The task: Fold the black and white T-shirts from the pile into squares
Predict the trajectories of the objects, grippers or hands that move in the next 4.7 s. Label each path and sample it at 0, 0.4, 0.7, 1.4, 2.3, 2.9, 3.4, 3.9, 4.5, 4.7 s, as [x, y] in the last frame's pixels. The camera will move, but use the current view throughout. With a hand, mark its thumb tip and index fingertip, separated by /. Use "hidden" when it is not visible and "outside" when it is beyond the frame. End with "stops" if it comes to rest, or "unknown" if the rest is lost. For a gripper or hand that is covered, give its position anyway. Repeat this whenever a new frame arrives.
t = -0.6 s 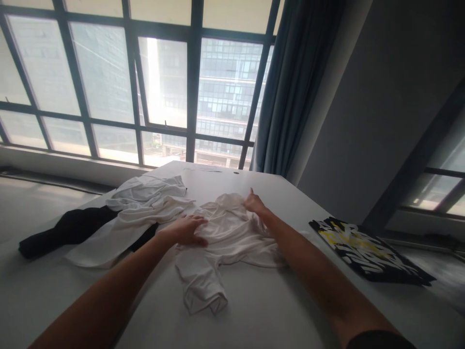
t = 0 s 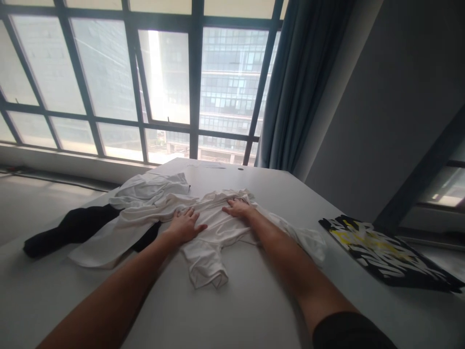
white T-shirt: [227, 228] [228, 217] [238, 219] [244, 231] [242, 245] [235, 243] [242, 235] [241, 236] [246, 224] [247, 225]
left hand: [205, 225]/[200, 215] [220, 244]/[216, 228] [211, 250]/[214, 228] [185, 271]/[204, 237] [220, 248]/[201, 254] [222, 206]/[223, 205] [220, 180]/[218, 181] [226, 210]/[220, 206] [225, 196]/[220, 188] [228, 204]/[220, 199]
right hand: [221, 209]/[227, 201] [227, 203]/[229, 202] [275, 234]/[276, 225] [326, 218]/[324, 216] [299, 247]/[300, 245] [304, 228]/[303, 232] [300, 216]/[300, 211] [287, 221]/[288, 216] [287, 211]/[291, 206] [285, 214]/[288, 212]

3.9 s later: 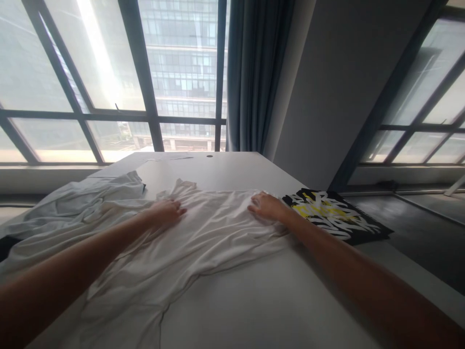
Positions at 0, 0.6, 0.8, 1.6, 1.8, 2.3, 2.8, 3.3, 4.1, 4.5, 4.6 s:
white T-shirt: [205, 233] [213, 217] [213, 218] [207, 206] [210, 205] [209, 215] [212, 224] stops
left hand: [186, 208]/[181, 204] [186, 192]/[180, 183] [189, 200]/[182, 195] [180, 196]/[180, 194] [183, 222]/[179, 221] [150, 270]/[146, 267] [140, 301]/[143, 291] [138, 262]/[146, 252] [137, 263]/[142, 260] [134, 255]/[141, 255] [133, 254]/[138, 256]
right hand: [250, 207]/[251, 201] [252, 196]/[256, 189] [249, 199]/[254, 196] [245, 200]/[246, 196] [257, 218]/[257, 211] [282, 221]/[278, 221] [307, 242]/[297, 239] [298, 240]/[288, 234] [281, 245]/[275, 238] [187, 277]/[173, 269] [172, 280]/[163, 277]

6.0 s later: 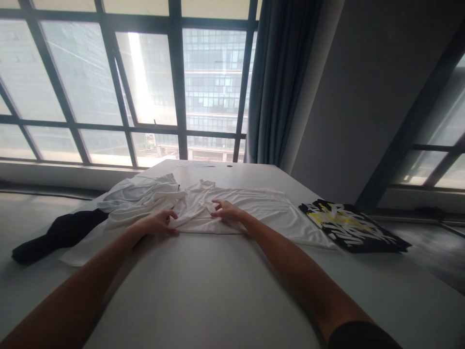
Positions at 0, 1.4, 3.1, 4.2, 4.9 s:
white T-shirt: [236, 210] [239, 213] [229, 217] [236, 218] [239, 214]
right hand: [212, 217]/[211, 201] [218, 213]/[215, 204] [293, 229]/[294, 233] [314, 231]/[305, 221] [299, 221]/[299, 217]

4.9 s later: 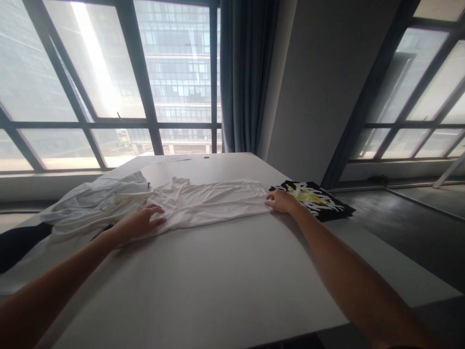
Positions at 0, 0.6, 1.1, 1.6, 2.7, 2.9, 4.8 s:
white T-shirt: [209, 206] [205, 209] [205, 214] [204, 220] [209, 218] [211, 217] [208, 221]
left hand: [165, 220]/[164, 214] [131, 242]/[134, 238] [117, 256]/[121, 249] [122, 237]/[117, 238] [160, 196]/[155, 199] [160, 201]/[156, 200] [151, 199]/[151, 192]
right hand: [266, 204]/[266, 200] [280, 211]/[274, 211] [292, 216]/[288, 217] [282, 221]/[283, 217] [272, 205]/[271, 204] [272, 202]/[271, 201] [262, 208]/[260, 208]

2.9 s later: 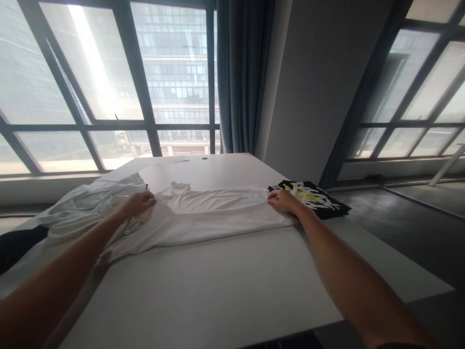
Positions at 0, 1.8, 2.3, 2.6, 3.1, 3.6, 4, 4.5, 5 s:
left hand: [157, 201]/[154, 201] [147, 200]/[147, 193] [134, 210]/[134, 210] [143, 232]/[139, 238] [156, 233]/[157, 216] [155, 234]/[159, 219] [151, 235]/[149, 239] [152, 221]/[151, 231] [153, 205]/[147, 208]
right hand: [269, 201]/[268, 200] [259, 207]/[257, 207] [258, 208]/[257, 207] [258, 208]/[257, 206] [250, 197]/[241, 189] [261, 190]/[258, 190] [270, 204]/[267, 202] [278, 215]/[275, 215] [267, 205]/[267, 202]

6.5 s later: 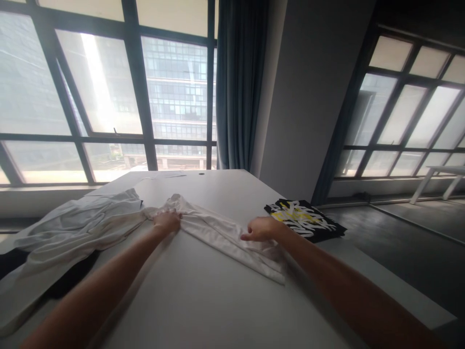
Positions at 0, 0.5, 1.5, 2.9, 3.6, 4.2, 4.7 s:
white T-shirt: [217, 236] [220, 235] [192, 242] [182, 254] [186, 254] [188, 280] [189, 260]
left hand: [183, 213]/[177, 211] [190, 217]/[191, 209] [182, 286]/[182, 254] [159, 318]/[159, 317] [168, 336]/[181, 280] [172, 310]/[173, 295] [172, 209]/[173, 211]
right hand: [241, 239]/[250, 236] [239, 249]/[232, 234] [208, 248]/[206, 243] [218, 291]/[210, 283] [205, 289]/[197, 261] [205, 278]/[206, 269] [203, 234]/[207, 233]

